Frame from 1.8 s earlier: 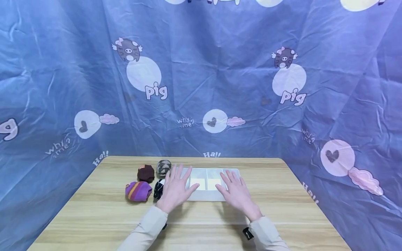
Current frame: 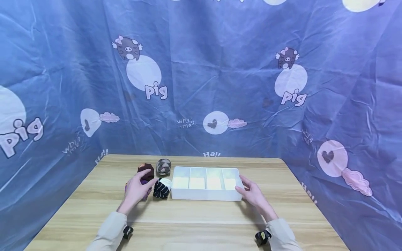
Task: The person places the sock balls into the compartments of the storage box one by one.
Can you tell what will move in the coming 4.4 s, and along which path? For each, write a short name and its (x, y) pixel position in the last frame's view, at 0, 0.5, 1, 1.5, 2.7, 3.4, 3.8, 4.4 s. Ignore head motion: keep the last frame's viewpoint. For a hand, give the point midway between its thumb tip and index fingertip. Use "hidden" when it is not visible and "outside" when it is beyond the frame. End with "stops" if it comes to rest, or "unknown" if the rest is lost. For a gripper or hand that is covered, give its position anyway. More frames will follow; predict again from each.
purple sock ball with orange stripe: (139, 191) (139, 191) (138, 190) (138, 189) (137, 188) (148, 176) (163, 173) (176, 174)
left hand: (155, 175) (145, 180) (142, 186) (141, 190) (141, 185) (153, 174) (168, 172) (182, 173)

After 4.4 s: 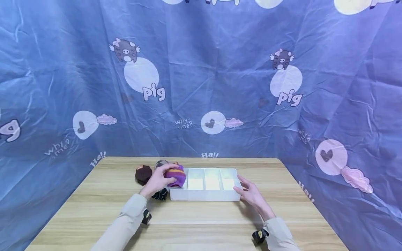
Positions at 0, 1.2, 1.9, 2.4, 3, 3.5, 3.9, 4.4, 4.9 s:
purple sock ball with orange stripe: (175, 176) (180, 180) (178, 180) (180, 181) stops
left hand: (180, 175) (184, 177) (184, 176) (186, 179) (182, 177) (175, 176) (170, 182) (167, 187) (168, 188)

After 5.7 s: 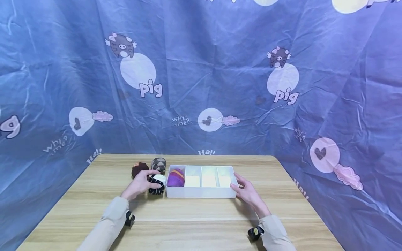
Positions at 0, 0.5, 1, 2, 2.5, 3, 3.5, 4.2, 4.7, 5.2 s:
black and white striped sock ball: (156, 184) (158, 174) (171, 167) (190, 170) (189, 173) (190, 175) (192, 177) stops
left hand: (162, 181) (162, 170) (174, 164) (195, 167) (194, 169) (196, 171) (198, 173) (197, 172) (191, 170) (178, 170)

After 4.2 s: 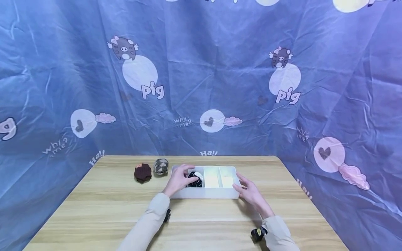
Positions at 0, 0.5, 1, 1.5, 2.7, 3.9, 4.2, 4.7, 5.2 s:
left hand: (200, 174) (193, 171) (181, 171) (167, 171) (145, 168) (147, 171) (147, 172) (146, 168) (149, 165)

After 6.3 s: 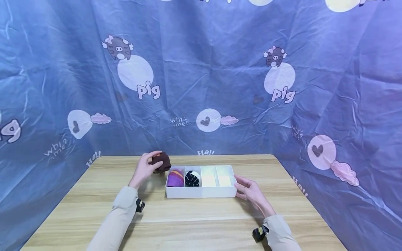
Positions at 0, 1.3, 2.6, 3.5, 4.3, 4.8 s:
dark maroon sock ball: (161, 162) (192, 167) (206, 174) (207, 178) stops
left hand: (164, 159) (196, 166) (212, 173) (212, 176) (204, 170) (186, 163)

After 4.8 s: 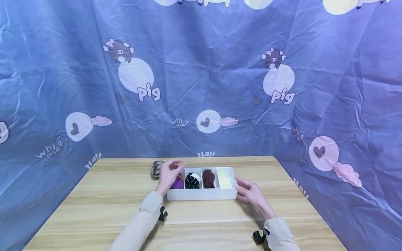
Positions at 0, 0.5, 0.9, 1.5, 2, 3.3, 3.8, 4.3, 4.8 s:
gray argyle sock ball: (157, 169) (157, 169) (157, 169) (158, 169) (159, 169) (157, 174) (156, 166) (162, 163) (178, 163)
left hand: (186, 165) (172, 164) (163, 163) (162, 164) (163, 165) (162, 171) (160, 161) (169, 160) (186, 162)

